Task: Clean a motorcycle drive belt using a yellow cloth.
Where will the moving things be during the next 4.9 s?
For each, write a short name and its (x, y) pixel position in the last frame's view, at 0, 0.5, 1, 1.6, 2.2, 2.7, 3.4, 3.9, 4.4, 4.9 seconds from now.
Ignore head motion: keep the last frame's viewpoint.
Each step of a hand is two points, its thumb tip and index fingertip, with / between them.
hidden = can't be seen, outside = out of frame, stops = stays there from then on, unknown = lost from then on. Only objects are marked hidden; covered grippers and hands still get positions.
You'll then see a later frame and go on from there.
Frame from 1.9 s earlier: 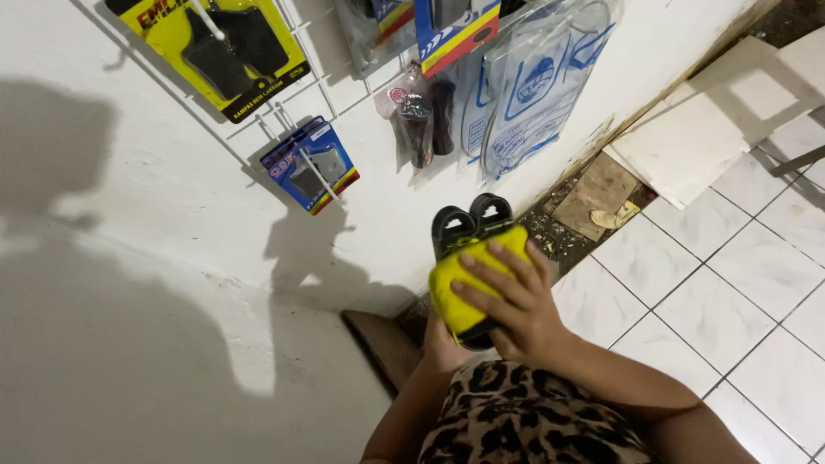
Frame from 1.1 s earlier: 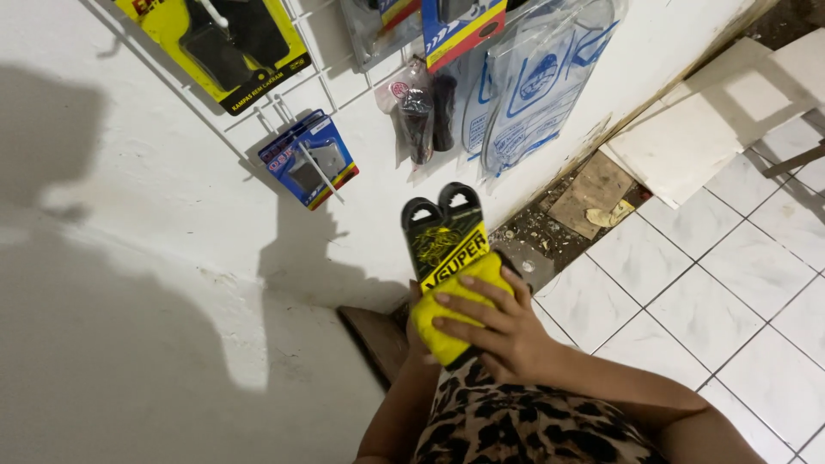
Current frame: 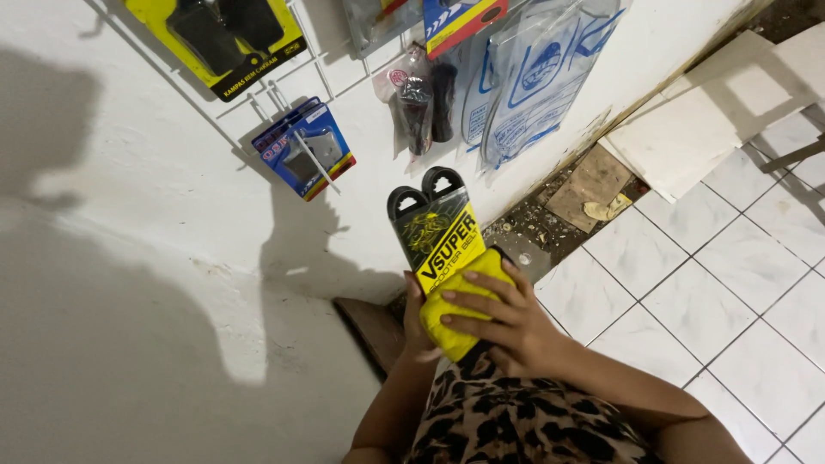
black drive belt in yellow-black sleeve: (446, 250) (438, 247) (444, 248) (445, 248) (451, 245) (457, 246) (444, 249) (452, 250) (444, 254) (453, 272)
yellow cloth: (467, 307) (464, 307) (467, 307) (473, 302) (475, 282) (477, 277) (476, 298) (480, 294) (485, 280) (469, 335)
left hand: (413, 278)/(451, 266) (391, 276)/(440, 260) (405, 274)/(450, 259) (405, 275)/(446, 258) (409, 267)/(455, 249) (414, 269)/(456, 260) (409, 273)/(445, 259) (417, 278)/(452, 257) (444, 301)/(425, 279) (442, 273)/(479, 272)
right hand: (488, 330)/(442, 320) (481, 335)/(440, 325) (483, 331)/(441, 323) (490, 324)/(448, 321) (495, 306)/(454, 294) (495, 303)/(457, 285) (497, 316)/(453, 314) (495, 311)/(455, 303) (501, 319)/(462, 286) (498, 368)/(450, 354)

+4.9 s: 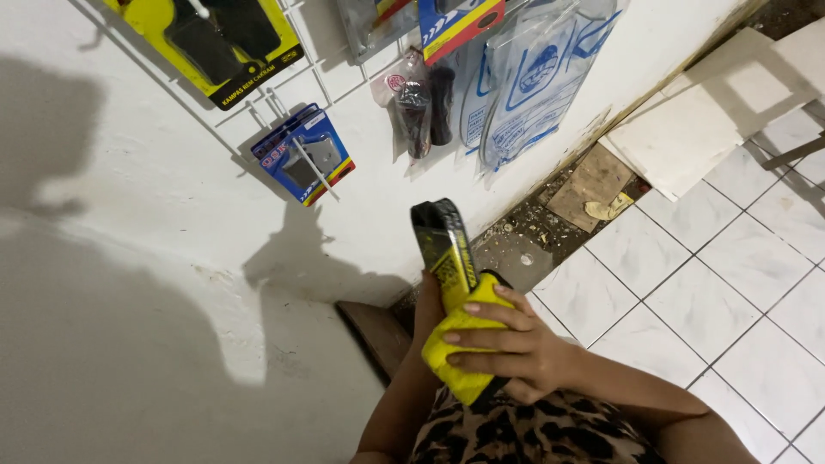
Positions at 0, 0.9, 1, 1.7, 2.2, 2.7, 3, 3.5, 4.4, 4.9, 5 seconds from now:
black drive belt in yellow-black sleeve: (452, 276) (477, 278) (468, 276) (473, 288) (474, 310) (475, 290) (461, 278) (482, 284) (462, 252) (464, 260) (468, 272)
yellow cloth: (469, 339) (475, 292) (466, 342) (478, 342) (522, 308) (534, 236) (486, 273) (502, 272) (468, 289) (480, 272) (504, 248)
left hand: (442, 277)/(479, 276) (462, 264)/(503, 282) (452, 262)/(489, 278) (463, 282)/(464, 256) (459, 297)/(476, 274) (449, 281)/(458, 260) (451, 279)/(465, 267) (458, 269)/(479, 256) (467, 261)/(493, 253) (446, 264)/(459, 247) (448, 267)/(459, 248)
right hand: (499, 372)/(450, 358) (504, 346)/(457, 301) (502, 384)/(450, 347) (514, 384)/(468, 346) (536, 327)/(513, 294) (541, 251)/(533, 210) (510, 314)/(474, 275) (516, 318)/(485, 272) (493, 316)/(464, 288) (509, 307)/(473, 276) (510, 280)/(490, 248)

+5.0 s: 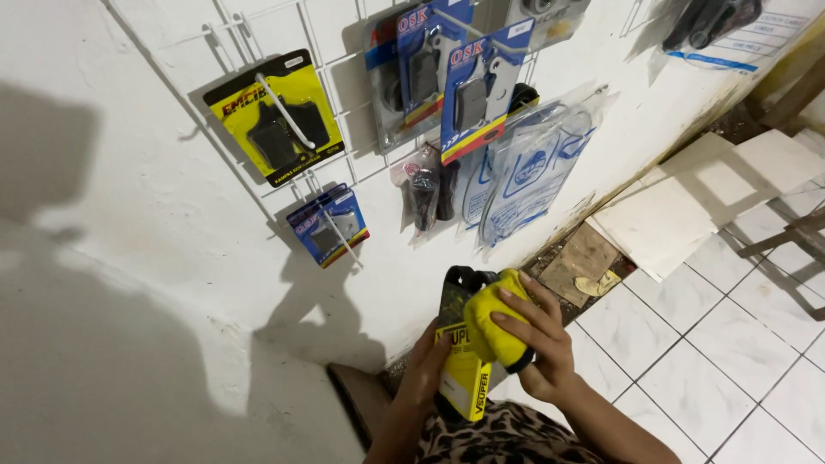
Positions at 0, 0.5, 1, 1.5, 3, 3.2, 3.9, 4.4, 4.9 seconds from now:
black drive belt in yellow-black sleeve: (464, 342) (463, 338) (463, 343) (458, 340) (470, 331) (472, 328) (469, 347) (466, 367) (474, 376)
yellow cloth: (499, 321) (491, 323) (499, 316) (492, 328) (481, 386) (484, 380) (497, 348) (510, 349) (543, 348)
left hand: (446, 336)/(456, 318) (444, 334)/(457, 317) (444, 338)/(452, 319) (441, 335)/(453, 316) (449, 330)/(479, 327) (449, 327)/(480, 327) (455, 346)/(464, 324) (458, 368)/(460, 334) (463, 377)/(467, 333)
right hand: (505, 352)/(487, 321) (502, 357)/(479, 333) (514, 351)/(489, 320) (509, 363)/(483, 336) (507, 417)/(469, 388) (510, 414)/(470, 382) (514, 385)/(488, 353) (524, 375)/(505, 340) (558, 349)/(529, 320)

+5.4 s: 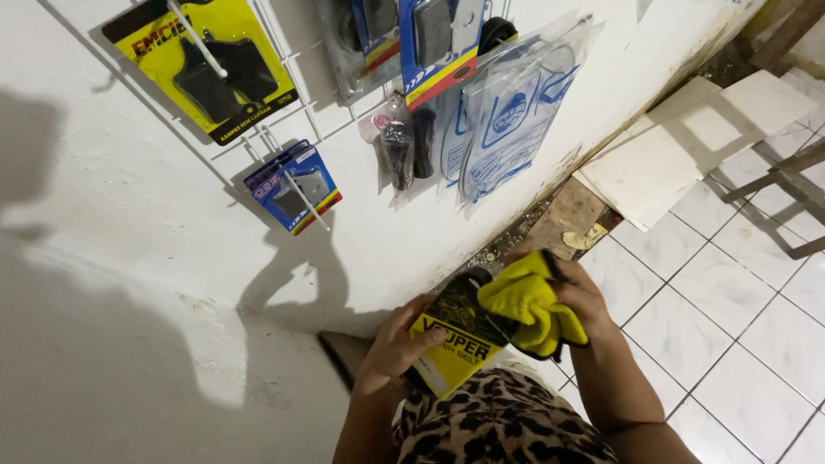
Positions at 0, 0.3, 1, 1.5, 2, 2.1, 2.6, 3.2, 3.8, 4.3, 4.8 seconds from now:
black drive belt in yellow-black sleeve: (456, 338) (434, 308) (451, 324) (465, 348) (459, 334) (454, 325) (461, 320) (456, 308) (449, 306) (464, 310) (449, 303)
yellow cloth: (530, 304) (463, 322) (503, 297) (523, 309) (523, 307) (507, 304) (484, 299) (472, 314) (468, 323) (481, 303) (447, 332)
left hand: (443, 337)/(453, 305) (416, 307)/(428, 287) (444, 322)/(447, 290) (452, 343)/(468, 314) (449, 322)/(458, 302) (450, 316)/(450, 287) (446, 313)/(452, 290) (436, 307)/(455, 289) (433, 307)/(448, 287) (442, 305)/(443, 295) (436, 324)/(455, 310)
right hand: (542, 297)/(512, 286) (491, 355)/(463, 330) (517, 304)/(504, 272) (526, 302)/(500, 281) (536, 314)/(514, 280) (519, 337)/(503, 293) (505, 348)/(480, 305) (499, 352)/(471, 321) (497, 359)/(466, 320) (490, 327)/(476, 291) (473, 370)/(437, 328)

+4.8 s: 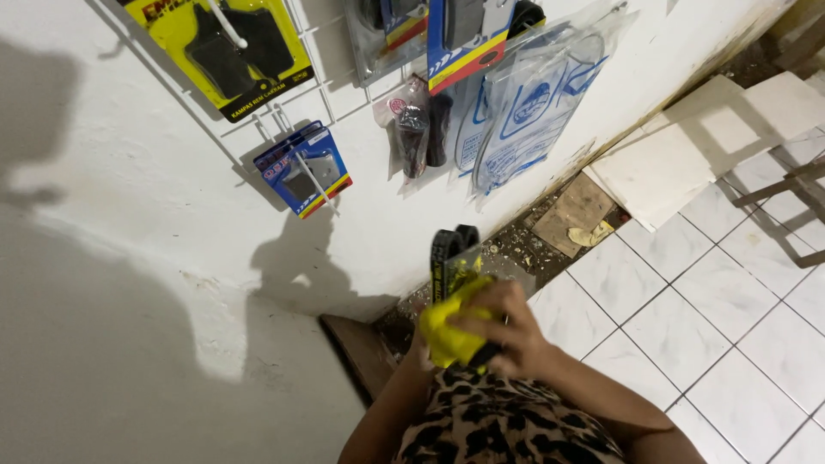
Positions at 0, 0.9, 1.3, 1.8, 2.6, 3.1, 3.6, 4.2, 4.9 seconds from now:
black drive belt in yellow-black sleeve: (456, 293) (468, 304) (466, 308) (458, 307) (457, 306) (452, 301) (450, 296) (445, 284) (455, 289)
yellow cloth: (459, 324) (474, 319) (477, 298) (474, 292) (469, 272) (465, 279) (462, 285) (461, 285) (469, 265)
left hand: (442, 313)/(461, 300) (428, 317)/(447, 317) (425, 311)/(448, 311) (423, 313)/(446, 309) (449, 322)/(455, 293) (431, 316)/(451, 300) (439, 311)/(444, 280) (435, 314)/(446, 288) (415, 310)/(439, 294)
right hand: (483, 363)/(448, 319) (488, 365)/(456, 318) (484, 347)/(462, 297) (467, 328)/(458, 293) (452, 293)/(460, 266) (453, 304)/(450, 278) (453, 310)/(454, 285) (458, 307)/(454, 280) (468, 313)/(453, 263)

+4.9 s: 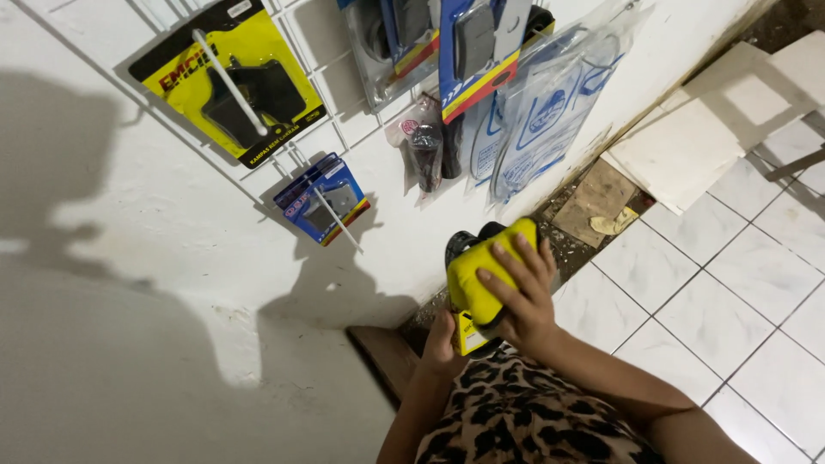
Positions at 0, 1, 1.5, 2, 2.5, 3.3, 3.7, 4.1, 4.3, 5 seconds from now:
black drive belt in yellow-black sleeve: (477, 294) (481, 286) (484, 289) (487, 293) (499, 293) (495, 300) (490, 293) (492, 300) (494, 305) (497, 308)
yellow cloth: (491, 273) (497, 301) (500, 307) (500, 315) (513, 313) (508, 296) (499, 320) (498, 342) (512, 302) (511, 323)
left hand: (439, 319)/(462, 300) (477, 333)/(490, 309) (468, 333)/(488, 315) (472, 330)/(489, 295) (480, 332)/(493, 303) (469, 331)/(495, 309) (461, 333)/(479, 315) (456, 332)/(479, 323) (456, 334)/(476, 326) (460, 334)/(482, 320)
right hand: (495, 322)/(474, 272) (501, 329)/(483, 303) (518, 354)/(480, 306) (518, 339)/(484, 315) (519, 352)/(494, 306) (508, 335)/(483, 281) (506, 370)/(477, 307) (505, 384)/(476, 321) (504, 348)/(494, 283) (508, 371)/(494, 306)

